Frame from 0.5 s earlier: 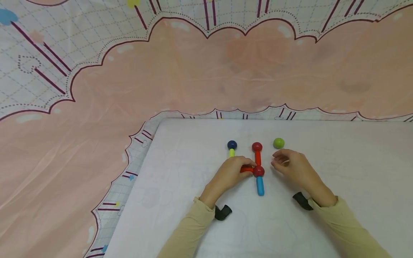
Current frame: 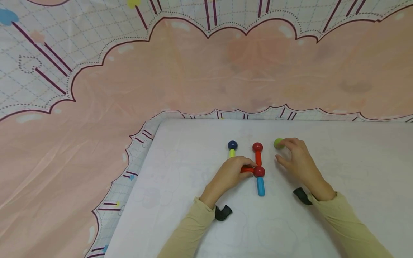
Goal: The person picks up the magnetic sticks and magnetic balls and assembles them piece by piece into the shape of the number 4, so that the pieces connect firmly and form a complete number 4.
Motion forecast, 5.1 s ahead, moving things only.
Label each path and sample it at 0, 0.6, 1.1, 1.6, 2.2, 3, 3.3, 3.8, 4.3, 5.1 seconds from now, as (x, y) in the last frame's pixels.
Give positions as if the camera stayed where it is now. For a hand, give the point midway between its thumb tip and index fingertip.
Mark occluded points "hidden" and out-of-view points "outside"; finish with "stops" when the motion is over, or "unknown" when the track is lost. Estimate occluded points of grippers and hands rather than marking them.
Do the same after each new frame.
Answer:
green magnetic ball: (279, 144) (279, 144) (279, 143) (281, 147) (282, 149) (286, 153) (286, 156) (283, 166) (280, 175) (276, 188)
left hand: (250, 171) (251, 171) (251, 171) (251, 170) (256, 181) (259, 183) (258, 182) stops
right hand: (272, 153) (272, 147) (272, 146) (271, 148) (272, 149) (276, 154) (278, 157) (275, 166) (273, 176) (270, 188)

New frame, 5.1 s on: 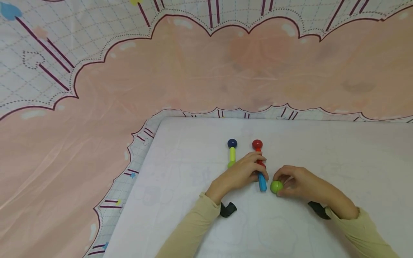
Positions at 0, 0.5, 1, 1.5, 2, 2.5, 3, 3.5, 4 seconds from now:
green magnetic ball: (277, 187) (274, 190) (271, 193) (268, 194) (268, 194) (267, 195) (266, 196) (265, 197) (267, 199)
left hand: (260, 179) (260, 177) (260, 176) (261, 177) (261, 175) (245, 168) (234, 168) (237, 168) (239, 169)
right hand: (271, 187) (268, 190) (265, 193) (264, 193) (263, 193) (263, 194) (262, 195) stops

